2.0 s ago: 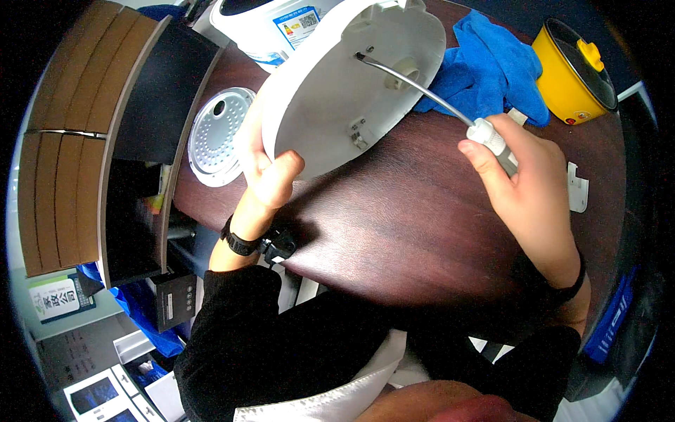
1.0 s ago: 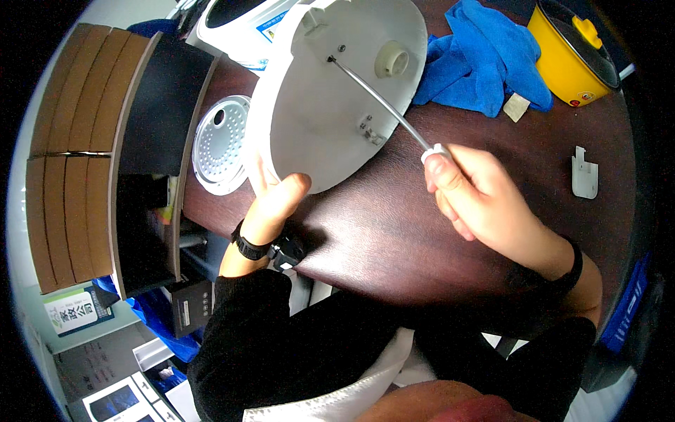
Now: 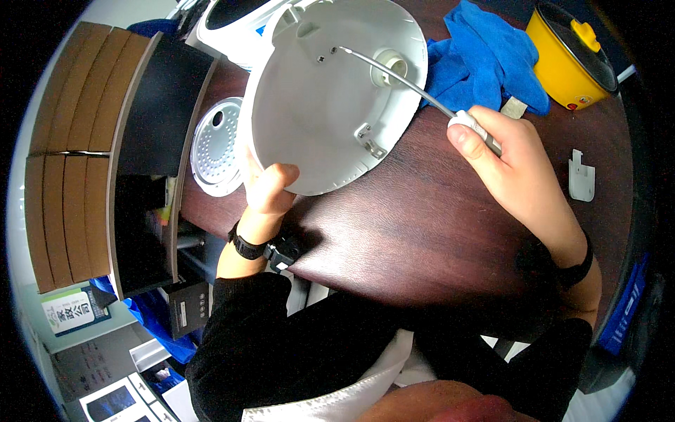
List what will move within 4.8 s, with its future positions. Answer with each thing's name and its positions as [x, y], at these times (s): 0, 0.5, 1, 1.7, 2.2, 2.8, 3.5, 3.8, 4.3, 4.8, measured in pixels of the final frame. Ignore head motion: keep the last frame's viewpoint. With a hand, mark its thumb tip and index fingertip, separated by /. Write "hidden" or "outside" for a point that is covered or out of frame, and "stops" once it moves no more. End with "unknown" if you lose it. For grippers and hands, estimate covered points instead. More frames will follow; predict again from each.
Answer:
white rice cooker lid: [335, 97] [341, 98] [339, 100] [331, 96] [330, 101] [324, 106] [338, 107] [352, 99] stops
screwdriver with gray and white handle: [447, 113] [463, 108] [462, 120] [432, 153] [444, 123] [441, 166] [446, 166] [449, 160] stops
left hand: [290, 170]/[279, 98] [296, 173]/[283, 98] [294, 196]/[281, 122] [298, 187]/[272, 110] [289, 172]/[276, 113] [272, 150]/[279, 108] [285, 131]/[277, 86] [301, 130]/[278, 83] [308, 134]/[279, 90] [310, 144]/[282, 114]
right hand: [448, 133]/[474, 148] [471, 131]/[494, 126] [468, 138]/[486, 150] [451, 147]/[443, 210] [457, 133]/[463, 167] [456, 182]/[473, 164] [472, 179]/[474, 160] stops

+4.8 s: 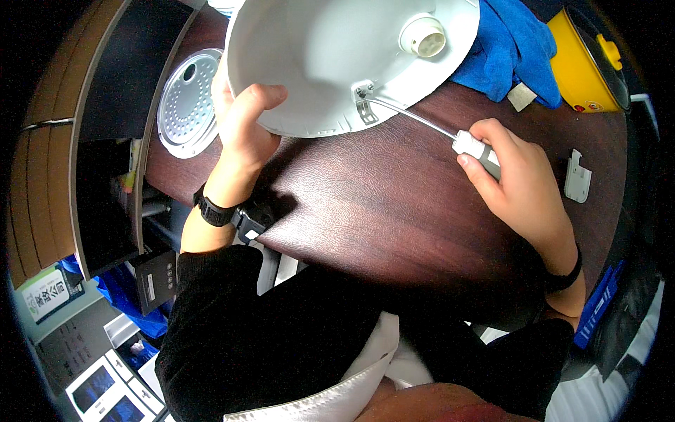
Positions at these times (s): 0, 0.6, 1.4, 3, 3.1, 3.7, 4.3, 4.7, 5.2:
white rice cooker lid: [346, 53] [343, 53] [344, 54] [336, 53] stops
screwdriver with gray and white handle: [449, 135] [440, 145] [434, 151] [426, 148] [422, 150] [431, 140] [413, 157] [430, 143] [426, 144]
left hand: [288, 97]/[259, 61] [280, 103]/[267, 96] [283, 100]/[267, 99] [274, 103]/[267, 102] [274, 104]/[268, 104] [272, 90]/[268, 67] [271, 92]/[263, 58] [271, 92]/[259, 53] [271, 93]/[256, 48]
right hand: [465, 157]/[478, 139] [456, 169]/[468, 163] [449, 174]/[455, 173] [436, 172]/[448, 170] [431, 174]/[442, 173] [443, 164]/[458, 157] [432, 161]/[418, 194] [444, 168]/[454, 159] [437, 165]/[453, 158]

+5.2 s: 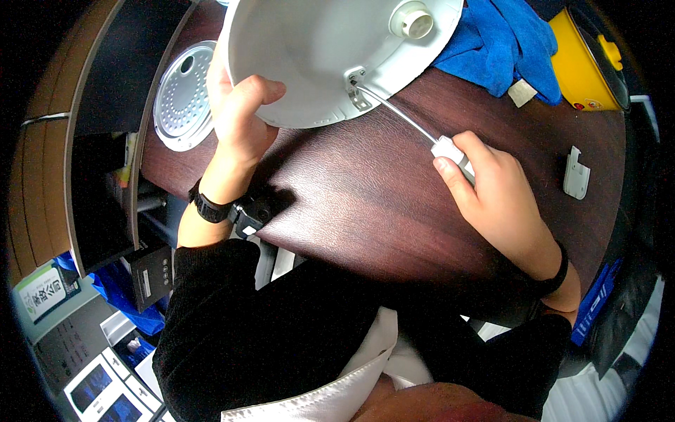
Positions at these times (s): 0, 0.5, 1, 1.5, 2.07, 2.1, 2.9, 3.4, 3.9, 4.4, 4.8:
white rice cooker lid: [337, 44] [337, 45] [339, 44] [338, 42] [337, 39] [337, 39] [349, 57] [450, 69] [442, 49] [407, 48] [400, 49]
screwdriver with gray and white handle: [431, 138] [432, 138] [431, 137] [431, 135] [406, 160] [405, 160] [599, 57] [583, 80] [561, 112] [529, 97] [521, 100]
left hand: [275, 83]/[259, 36] [276, 84]/[257, 29] [272, 84]/[252, 25] [274, 83]/[250, 20] [277, 75]/[267, 21] [278, 74]/[269, 21] [332, 36]/outside [337, 45]/outside [362, 61]/[367, 21] [355, 68]/[353, 29] [351, 68]/[346, 27]

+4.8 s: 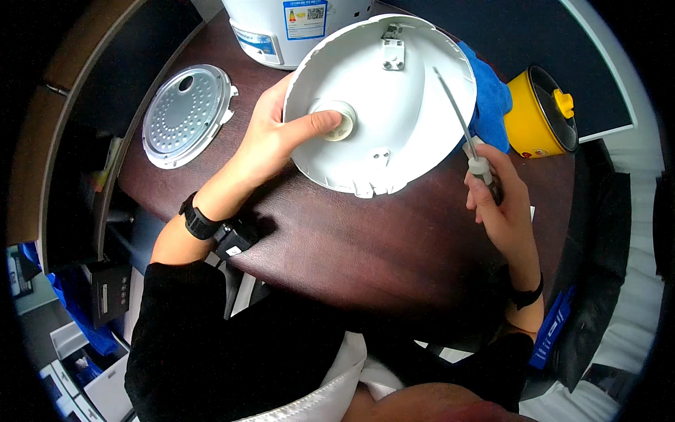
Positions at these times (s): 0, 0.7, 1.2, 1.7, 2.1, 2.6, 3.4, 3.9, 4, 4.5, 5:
white rice cooker lid: [380, 105] [380, 105] [366, 99] [363, 100] [355, 96] [356, 97] [359, 103] [352, 95] [351, 96] [355, 100] [356, 94]
screwdriver with gray and white handle: [472, 149] [463, 155] [462, 156] [455, 149] [443, 147] [430, 148] [473, 147] [423, 177] [427, 169] [463, 163] [422, 173]
left hand: [340, 117]/[340, 80] [331, 129]/[330, 81] [308, 149]/[316, 77] [281, 130]/[302, 69] [276, 145]/[302, 76] [281, 128]/[305, 69] [281, 150]/[307, 78] [282, 154]/[298, 73] [280, 151]/[294, 70] [282, 160]/[306, 78] [288, 153]/[304, 72]
right hand: [473, 181]/[474, 151] [471, 186]/[474, 152] [471, 185]/[473, 149] [463, 176]/[477, 169] [450, 163]/[447, 176] [437, 162]/[428, 183] [484, 166]/[497, 166] [443, 177]/[405, 207] [441, 180]/[415, 200] [468, 179]/[479, 170] [442, 172]/[399, 199]

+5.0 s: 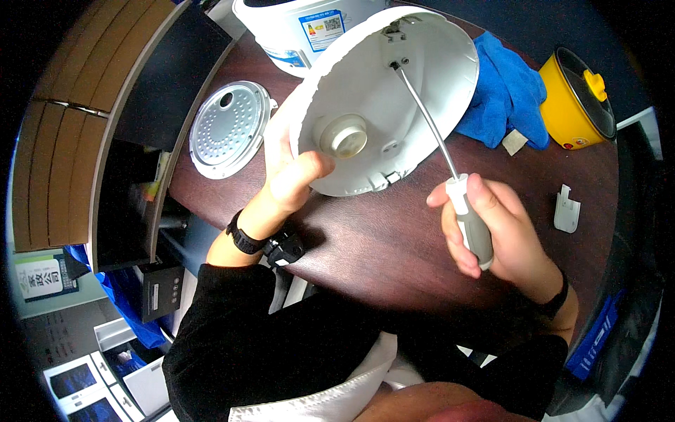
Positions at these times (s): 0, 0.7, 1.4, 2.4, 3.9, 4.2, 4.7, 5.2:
white rice cooker lid: [382, 101] [377, 106] [389, 126] [377, 122] [383, 129] [383, 137] [374, 126] [369, 115]
screwdriver with gray and white handle: [455, 174] [463, 178] [499, 160] [486, 147] [489, 153] [493, 158] [472, 152] [464, 143]
left hand: [322, 164]/[330, 85] [316, 169]/[319, 91] [327, 174]/[326, 66] [313, 158]/[318, 48] [310, 150]/[327, 84] [302, 164]/[326, 84] [297, 166]/[317, 81] [312, 157]/[314, 74]
right hand: [474, 173]/[434, 202] [486, 170]/[455, 217] [505, 179]/[519, 160] [492, 165]/[503, 158] [505, 178]/[511, 154] [510, 184]/[517, 156] [479, 181]/[486, 159] [468, 164]/[480, 146]

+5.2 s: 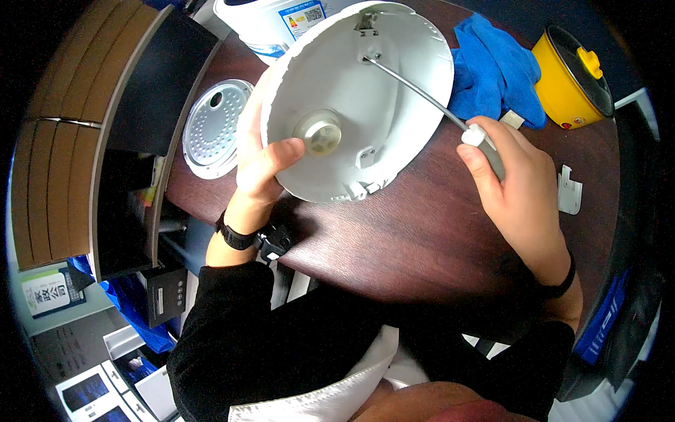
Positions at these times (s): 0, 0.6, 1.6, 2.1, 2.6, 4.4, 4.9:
white rice cooker lid: [356, 101] [360, 104] [356, 104] [378, 130] [376, 119] [373, 89] [373, 92]
screwdriver with gray and white handle: [461, 126] [454, 138] [461, 129] [518, 154] [510, 142] [453, 134] [451, 140]
left hand: [297, 148]/[298, 64] [294, 162]/[300, 70] [296, 160]/[299, 70] [293, 191]/[313, 95] [310, 187]/[325, 59] [307, 138]/[315, 73] [310, 149]/[310, 64]
right hand: [466, 148]/[477, 128] [450, 163]/[473, 154] [470, 153]/[483, 139] [533, 178]/[542, 147] [521, 167]/[523, 144] [464, 158]/[472, 147] [463, 164]/[468, 153]

